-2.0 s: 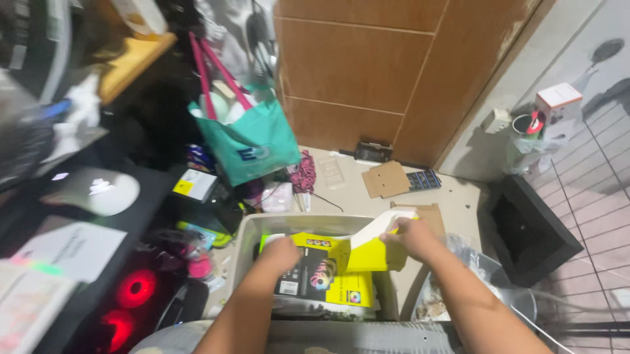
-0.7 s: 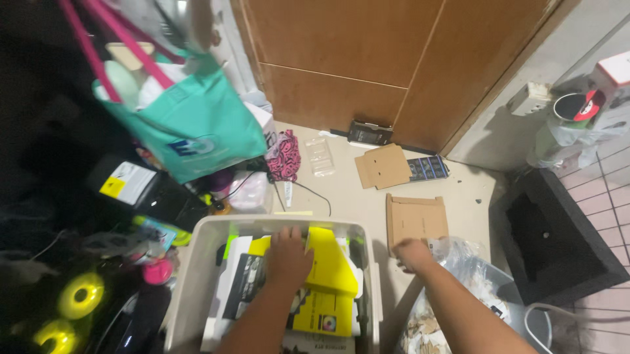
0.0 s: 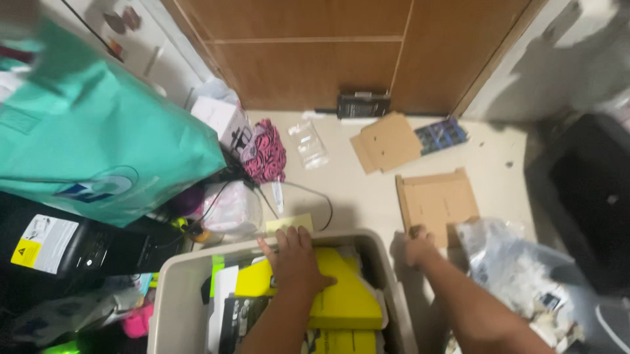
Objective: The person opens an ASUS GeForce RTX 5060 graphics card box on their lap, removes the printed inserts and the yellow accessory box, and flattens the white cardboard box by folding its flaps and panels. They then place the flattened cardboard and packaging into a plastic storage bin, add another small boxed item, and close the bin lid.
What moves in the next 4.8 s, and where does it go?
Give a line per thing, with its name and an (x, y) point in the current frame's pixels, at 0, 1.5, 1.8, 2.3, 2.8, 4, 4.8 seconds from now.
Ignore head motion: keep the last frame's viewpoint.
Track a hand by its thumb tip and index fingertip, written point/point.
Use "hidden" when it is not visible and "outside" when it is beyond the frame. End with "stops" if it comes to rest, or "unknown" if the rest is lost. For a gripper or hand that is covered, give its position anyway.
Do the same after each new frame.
flattened yellow accessory box: (335, 292) outside outside (298, 307) (317, 289) (283, 233) (283, 233)
large flat brown cardboard insert: (437, 206) (119, 312) outside (234, 323) (252, 317) (277, 291) (277, 291)
beige plastic storage bin: (281, 305) (281, 305) (281, 305) (281, 305) (281, 305) (266, 309) (280, 276)
left hand: (334, 280)/(299, 224) outside/(206, 323) (174, 341)/(160, 310) (260, 327)/(262, 288) (277, 346)/(267, 289) (285, 252)/(283, 244) (282, 228)/(282, 218)
right hand: (410, 253)/(399, 232) (313, 322)/(262, 299) outside (332, 306)/(321, 283) (340, 293)/(335, 271) (375, 205)/(382, 208) (378, 184)/(379, 170)

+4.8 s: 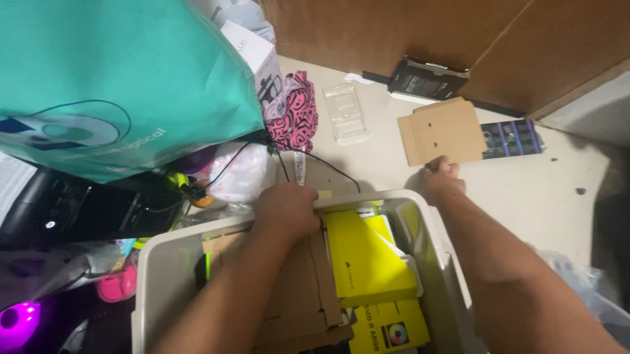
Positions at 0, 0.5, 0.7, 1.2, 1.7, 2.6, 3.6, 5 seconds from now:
brown cardboard insert with two holes: (442, 133) (448, 133) (450, 130) (516, 127) (355, 279) (357, 273) stops
dark box with blue-purple stripes: (510, 139) (510, 139) (510, 139) (510, 139) (510, 139) (510, 139) (510, 139) (548, 298)
beige plastic storage bin: (300, 285) (305, 282) (304, 285) (293, 292) (297, 291) (294, 280) (299, 283) (302, 323)
left hand: (310, 220)/(311, 206) (311, 219)/(310, 208) (309, 216)/(310, 208) (306, 218)/(305, 204) (310, 218)/(308, 202) (348, 216)/(355, 197) (355, 210)/(356, 198) (357, 199)/(353, 222)
right hand: (420, 187)/(423, 170) (430, 185)/(433, 165) (437, 178)/(443, 162) (584, 137)/(600, 120) (360, 314)/(347, 269) (456, 189)/(455, 193) (407, 205)/(420, 179) outside

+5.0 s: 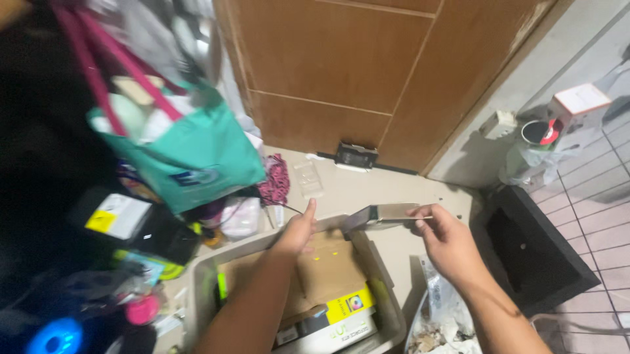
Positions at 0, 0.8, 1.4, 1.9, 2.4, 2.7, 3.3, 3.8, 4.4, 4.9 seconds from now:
dark box with blue-purple stripes: (386, 215) (259, 291) (282, 272) (343, 285) (329, 318) (308, 327) (316, 320) (325, 320) (331, 313) (329, 312)
left hand: (314, 201)/(317, 222) (215, 300)/(223, 269) (250, 279)/(250, 257) (250, 307)/(239, 297) (281, 314)/(285, 289) (279, 327)/(286, 302) (289, 323)/(281, 301) (318, 325)/(315, 307) (315, 325)/(309, 305) (299, 320)/(291, 294)
right hand: (416, 222)/(414, 219) (329, 287)/(319, 269) (337, 265)/(335, 254) (376, 271)/(380, 266) (360, 295)/(377, 274) (329, 326)/(314, 300) (334, 301)/(340, 288) (340, 319)/(335, 304) (344, 298)/(336, 295) (348, 299)/(351, 296)

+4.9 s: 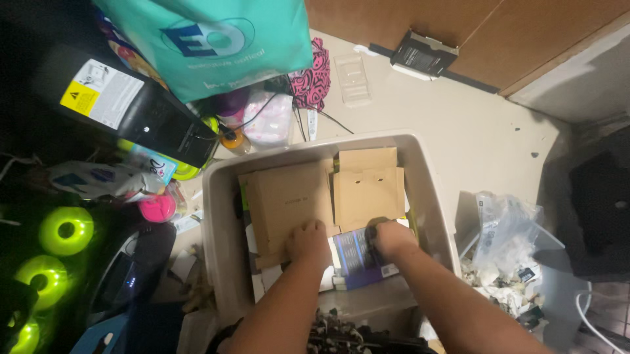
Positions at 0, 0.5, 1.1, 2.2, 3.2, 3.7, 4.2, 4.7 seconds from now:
dark box with blue-purple stripes: (362, 256) (506, 214) stops
beige plastic storage bin: (327, 226) (327, 226) (414, 197) (471, 164) stops
small black product box: (423, 55) (423, 55) (423, 55) (423, 55) (423, 55) (423, 55) (437, 63) (475, 18)
left hand: (322, 254)/(316, 222) (226, 240)/(205, 221) (321, 196)/(308, 194) unknown
right hand: (379, 240)/(382, 237) (447, 233)/(465, 231) (504, 218)/(520, 221) unknown

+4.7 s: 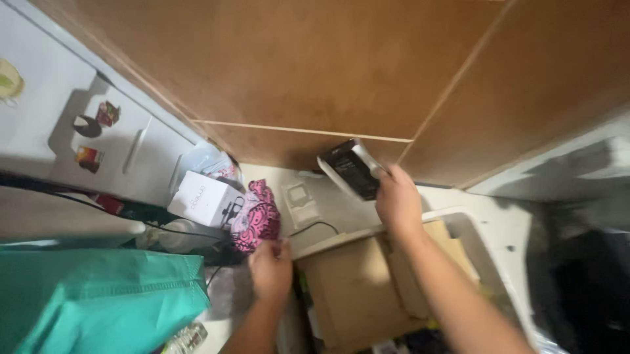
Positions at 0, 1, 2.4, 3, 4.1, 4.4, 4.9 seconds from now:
small black product box: (351, 169) outside (368, 335) (368, 335) hidden hidden hidden
left hand: (286, 242)/(278, 249) (315, 348)/outside (417, 216)/(414, 245) (432, 166)/(414, 214) unknown
right hand: (385, 185)/(377, 172) outside outside unknown

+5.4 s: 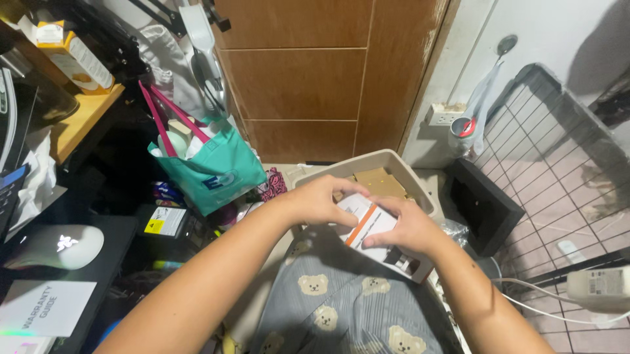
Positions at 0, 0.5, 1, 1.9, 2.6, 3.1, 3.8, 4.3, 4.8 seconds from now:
white box with orange trim: (386, 236) (393, 229) (394, 228) (390, 226) (385, 227) (391, 222) (400, 221) (407, 211) (416, 197)
left hand: (355, 226)/(370, 198) (369, 215)/(377, 193) (374, 215)/(378, 191) (378, 202)/(365, 183) (343, 189)/(342, 188) (359, 197)/(338, 194) (356, 194)/(339, 168) (352, 182)/(332, 163) (335, 184)/(336, 184)
right hand: (368, 247)/(363, 204) (379, 240)/(373, 204) (382, 237)/(375, 200) (379, 233)/(372, 205) (379, 231)/(374, 207) (372, 221)/(374, 198) (385, 219)/(391, 188) (407, 193)/(395, 179) (438, 208)/(432, 214)

